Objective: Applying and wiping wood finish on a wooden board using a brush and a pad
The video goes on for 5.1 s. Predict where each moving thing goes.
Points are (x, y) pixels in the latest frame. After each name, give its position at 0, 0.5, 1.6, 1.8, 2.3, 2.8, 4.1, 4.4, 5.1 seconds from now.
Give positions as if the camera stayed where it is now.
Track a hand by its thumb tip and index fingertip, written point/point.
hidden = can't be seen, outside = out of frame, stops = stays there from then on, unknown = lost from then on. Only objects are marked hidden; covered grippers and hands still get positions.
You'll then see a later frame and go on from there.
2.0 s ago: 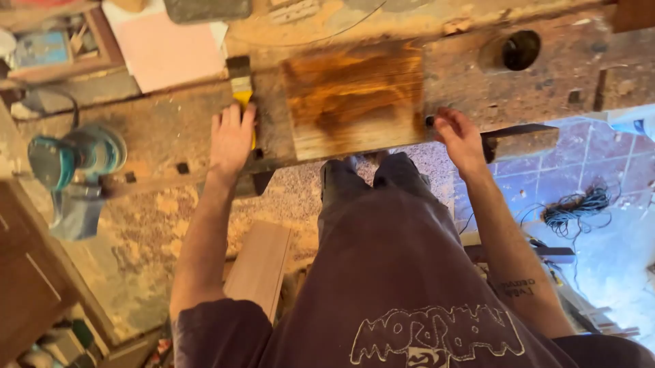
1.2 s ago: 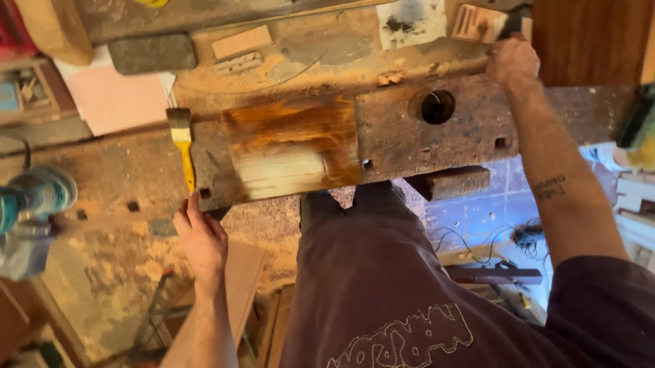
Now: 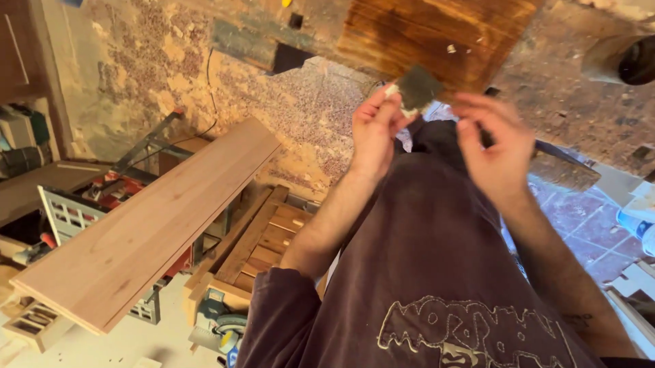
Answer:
dark stained wiping pad: (414, 90) (352, 42) (501, 96) (424, 51) (529, 74) (484, 35) outside outside outside
left hand: (397, 97)/(398, 87) (347, 73)/(362, 45) (503, 124)/(520, 105) (410, 71)/(426, 47) (523, 93)/(540, 72) (478, 65)/(490, 31) outside outside outside
right hand: (460, 118)/(453, 113) (506, 97)/(504, 88) (541, 84)/(525, 63) (558, 100)/(539, 71) (549, 120)/(543, 87) (492, 109)/(494, 100) (489, 96)/(499, 92) (492, 97)/(500, 94) (496, 96)/(505, 93)

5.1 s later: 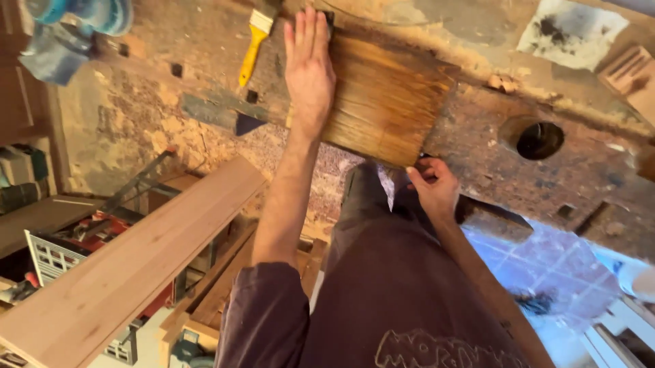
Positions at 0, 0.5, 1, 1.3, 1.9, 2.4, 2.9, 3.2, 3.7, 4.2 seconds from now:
dark stained wiping pad: (321, 20) (334, 35) (462, 84) (452, 68) (404, 163) (290, 132) (320, 143) (262, 136) (336, 177) (334, 198)
left hand: (313, 49)/(319, 13) (325, 60)/(332, 22) (453, 99)/(476, 82) (448, 94)/(463, 82) (406, 186)/(417, 173) (281, 161)/(290, 128) (318, 165)/(327, 147) (255, 150)/(249, 135) (317, 181)/(316, 171) (303, 190)/(310, 188)
right hand: (412, 168)/(420, 165) (412, 168)/(421, 166) (411, 170)/(422, 163) (411, 171)/(423, 164) (413, 177)/(423, 169) (406, 184)/(413, 178) (403, 183)/(415, 178) (401, 183)/(413, 179) (381, 200)/(388, 186) (378, 198)/(385, 198)

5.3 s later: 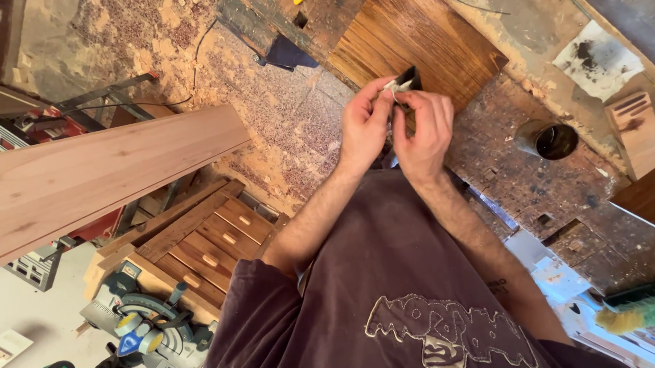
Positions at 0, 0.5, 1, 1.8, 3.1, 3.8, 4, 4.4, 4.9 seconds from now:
dark stained wiping pad: (403, 84) (344, 46) (348, 64) (387, 57) outside (494, 42) outside (490, 31) outside
left hand: (389, 92)/(398, 81) (342, 71)/(352, 50) (348, 91)/(368, 67) (382, 90)/(407, 70) (380, 26)/outside (481, 56)/(494, 41) outside (481, 53)/(494, 43) (418, 27)/outside
right hand: (400, 102)/(403, 95) (444, 143)/(448, 134) (434, 141)/(445, 131) (431, 140)/(448, 133) (432, 140)/(448, 131) (433, 140)/(448, 131) (431, 142)/(445, 133) (432, 142)/(446, 133) (435, 136)/(450, 129)

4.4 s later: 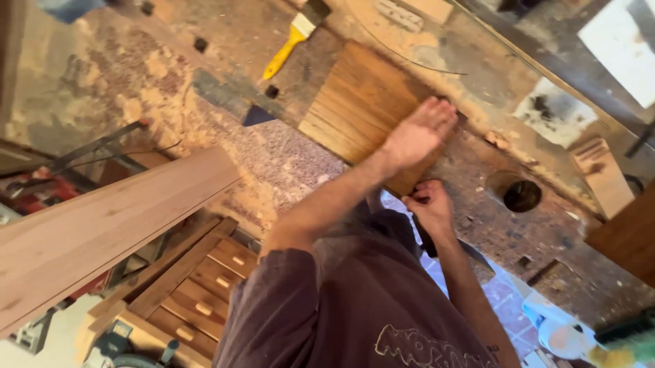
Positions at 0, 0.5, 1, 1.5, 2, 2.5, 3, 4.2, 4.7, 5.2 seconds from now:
square wooden board: (379, 114) (379, 114) (379, 114) (379, 114) (379, 114) (382, 128) (383, 144) (381, 117) (396, 131) (402, 137)
dark stained wiping pad: (443, 104) (379, 67) (338, 52) (327, 84) (272, 110) (285, 134) (274, 95) (440, 172) (366, 133) (295, 96)
left hand: (437, 123)/(448, 114) (376, 103)/(391, 70) (353, 83)/(359, 62) (344, 113)/(352, 92) (275, 128)/(280, 108) (277, 128)/(284, 124) (259, 95)/(270, 90) (434, 197)/(453, 189) (364, 126)/(369, 108) (369, 160)/(384, 149)
right hand: (403, 201)/(417, 190) (404, 198)/(418, 189) (404, 201)/(419, 190) (401, 201)/(416, 192) (400, 202)/(415, 195) (410, 213)/(418, 198) (455, 214)/(451, 211) (462, 200)/(473, 197) stops

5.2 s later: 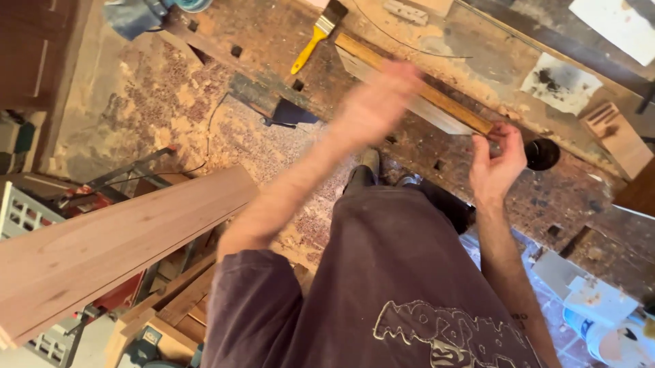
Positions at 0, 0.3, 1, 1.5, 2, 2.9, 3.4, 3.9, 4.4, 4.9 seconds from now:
square wooden board: (422, 94) (416, 84) (421, 79) (412, 102) stops
dark stained wiping pad: (332, 52) (297, 38) (361, 47) (359, 68) (364, 75) (373, 87) (410, 107) (292, 65) (269, 55) (269, 55)
yellow-handled paintbrush: (318, 36) (318, 36) (318, 36) (318, 36) (318, 36) (318, 36) (318, 36) (318, 36) (313, 26) (375, 38)
left hand: (398, 90)/(411, 77) (284, 41)/(291, 27) (339, 26)/(349, 25) (344, 48)/(350, 45) (338, 55)/(352, 36) (389, 99)/(393, 81) (399, 95)/(404, 92) (280, 58)/(278, 51) (303, 42)/(303, 37) (361, 59)/(362, 47)
right hand: (479, 132)/(494, 129) (479, 129)/(497, 124) (499, 96)/(491, 109) (477, 101)/(471, 121) (458, 117)/(467, 119) (457, 127)/(466, 127) (460, 128)/(468, 129) (455, 129)/(464, 131) (455, 129)/(463, 131) (464, 138)/(472, 135)

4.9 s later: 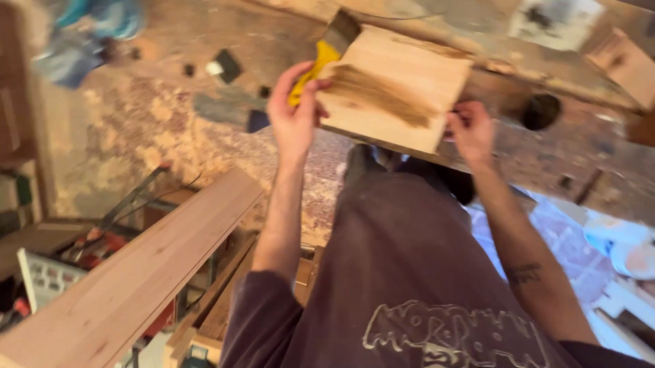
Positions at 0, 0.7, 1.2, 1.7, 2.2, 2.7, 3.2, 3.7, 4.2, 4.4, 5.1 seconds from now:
yellow-handled paintbrush: (323, 56) (421, 78) (429, 93) (418, 97) (411, 101) (425, 108) (376, 118) (472, 142) (529, 134) (523, 132) (498, 126)
tin can of dark wood finish: (535, 110) (535, 110) (530, 104) (545, 110) (554, 95) (566, 116) (565, 119) (531, 124) (497, 121) (509, 120) (521, 113)
left hand: (316, 81)/(313, 67) (401, 86)/(399, 81) (405, 102)/(405, 96) (398, 105)/(397, 98) (396, 107)/(394, 100) (405, 113)/(406, 110) (378, 144)/(382, 136) (452, 147)/(452, 139) (529, 147)/(524, 143) (529, 143)/(521, 135) (463, 119)/(470, 119)
right hand: (452, 115)/(460, 109) (499, 134)/(505, 133) (524, 112)/(580, 83) (539, 114)/(591, 89) (543, 100)/(598, 74) (546, 124)/(599, 99) (538, 124)/(592, 106) (517, 132)/(567, 103) (499, 132)/(542, 97) (507, 127)/(549, 96) (507, 126)/(562, 90)

